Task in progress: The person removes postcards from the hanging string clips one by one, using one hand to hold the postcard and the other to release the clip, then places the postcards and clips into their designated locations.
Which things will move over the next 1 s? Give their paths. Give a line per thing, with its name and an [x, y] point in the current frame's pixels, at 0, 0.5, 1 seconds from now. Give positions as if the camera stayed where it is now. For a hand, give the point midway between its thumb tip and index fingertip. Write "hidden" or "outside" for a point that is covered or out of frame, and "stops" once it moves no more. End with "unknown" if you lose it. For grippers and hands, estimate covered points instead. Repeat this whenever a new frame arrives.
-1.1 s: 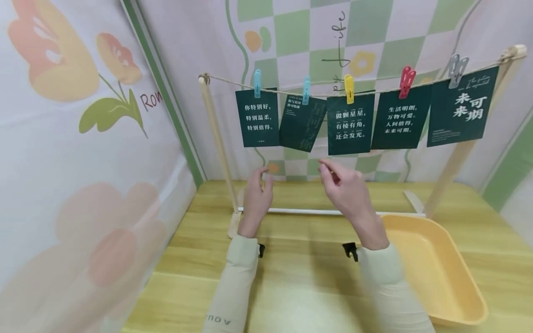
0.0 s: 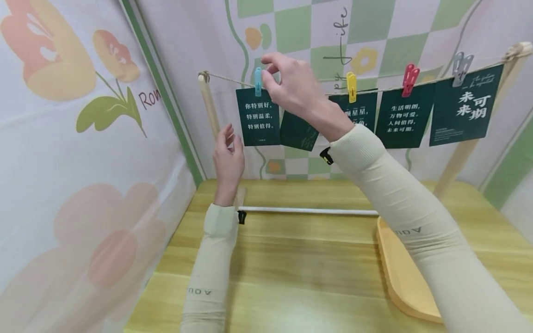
left hand: [245, 129] [252, 118] [253, 111]

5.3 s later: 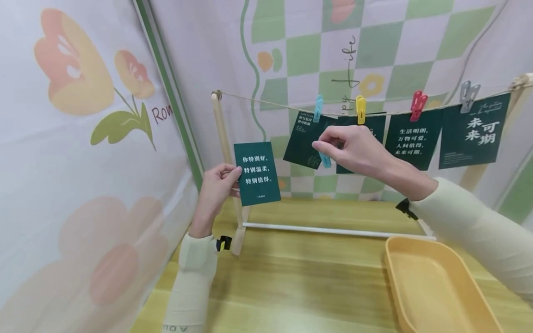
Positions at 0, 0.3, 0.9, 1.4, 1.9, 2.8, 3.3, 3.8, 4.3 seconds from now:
green postcard with three lines of white text: [257, 173] [259, 178] [256, 190] [251, 209] [255, 225] [250, 243] [251, 260] [252, 279] [249, 288]
light blue clothespin: [325, 157] [338, 168] [368, 190] [379, 215] [392, 240] hidden hidden hidden hidden
left hand: [252, 171] [253, 175] [251, 187] [246, 204] [249, 221] [246, 239] [249, 256] [251, 270] [248, 278]
right hand: [328, 149] [340, 160] [364, 183] [373, 209] [387, 237] [413, 252] [414, 261] [415, 263] [416, 267]

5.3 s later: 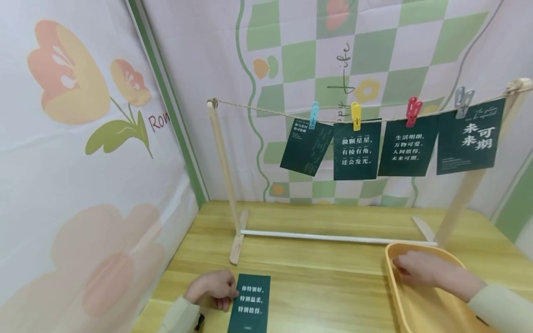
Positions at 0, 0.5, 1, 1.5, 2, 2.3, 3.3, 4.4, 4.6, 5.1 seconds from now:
left hand: [247, 298] [247, 299] [250, 284] [260, 252] [265, 227] [271, 213] [289, 184] [292, 148] [292, 143] [299, 142]
right hand: [414, 275] [413, 266] [411, 241] [396, 192] [390, 157] [382, 140] [359, 121] [330, 103] [327, 103] [322, 102]

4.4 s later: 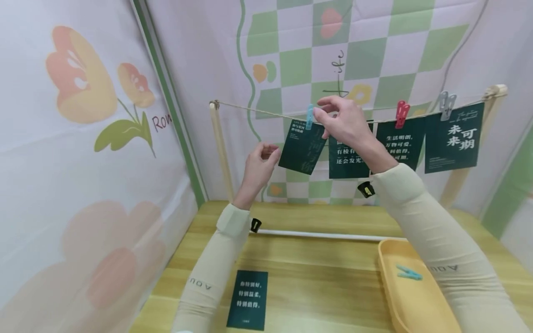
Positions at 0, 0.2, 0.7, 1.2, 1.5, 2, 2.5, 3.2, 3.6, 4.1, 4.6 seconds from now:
green postcard with small text and faint characters: [303, 147] [303, 147] [304, 146] [304, 147] [303, 148] [303, 150] [304, 149] [303, 149] [299, 150] [296, 153] [289, 158]
light blue clothespin: [310, 117] [309, 119] [309, 120] [309, 120] [309, 119] [309, 120] [311, 115] [315, 108] [318, 106] [326, 123] [334, 130]
left hand: [290, 148] [290, 144] [297, 142] [299, 146] [300, 146] [299, 147] [301, 146] [296, 148] [294, 152] [291, 156] [284, 162]
right hand: [326, 106] [322, 105] [318, 105] [318, 107] [319, 108] [317, 109] [320, 103] [326, 95] [329, 95] [335, 112] [343, 120]

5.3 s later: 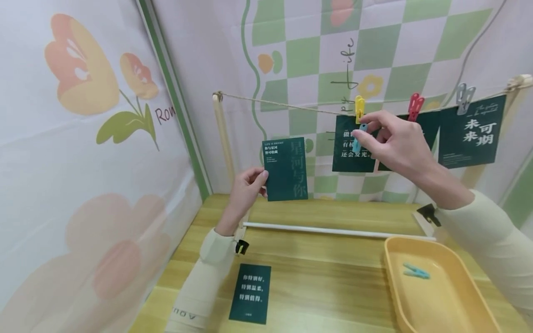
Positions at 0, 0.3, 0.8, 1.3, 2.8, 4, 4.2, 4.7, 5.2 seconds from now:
green postcard with small text and faint characters: [286, 168] [282, 176] [272, 184] [271, 199] [259, 246] [253, 279] [252, 285] [251, 289] [249, 288]
light blue clothespin: [359, 139] [363, 147] [367, 169] [373, 192] [396, 245] [409, 272] [410, 274] hidden hidden
left hand: [281, 173] [277, 181] [269, 191] [266, 205] [253, 248] [249, 279] [249, 285] [247, 289] [245, 290]
right hand: [368, 129] [372, 138] [373, 164] [377, 190] [398, 243] [422, 278] [425, 280] [423, 279] [422, 277]

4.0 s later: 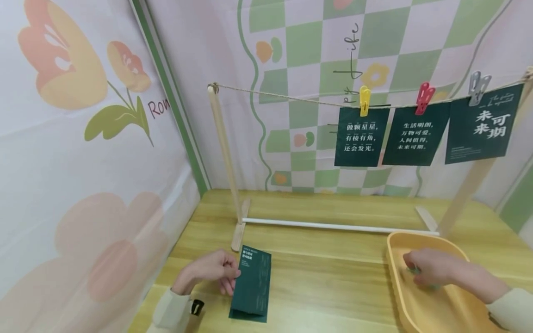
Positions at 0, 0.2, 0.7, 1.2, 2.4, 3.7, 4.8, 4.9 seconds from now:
green postcard with small text and faint characters: [252, 280] [252, 287] [250, 290] [247, 287] [254, 296] stops
light blue clothespin: [414, 270] [414, 272] hidden hidden [429, 282] stops
left hand: [249, 277] [249, 283] [247, 288] [245, 288] [248, 252] [282, 219] [305, 185] [307, 181]
right hand: [426, 276] [428, 278] [426, 276] [425, 274] [420, 197] [410, 138] [381, 91] [379, 89]

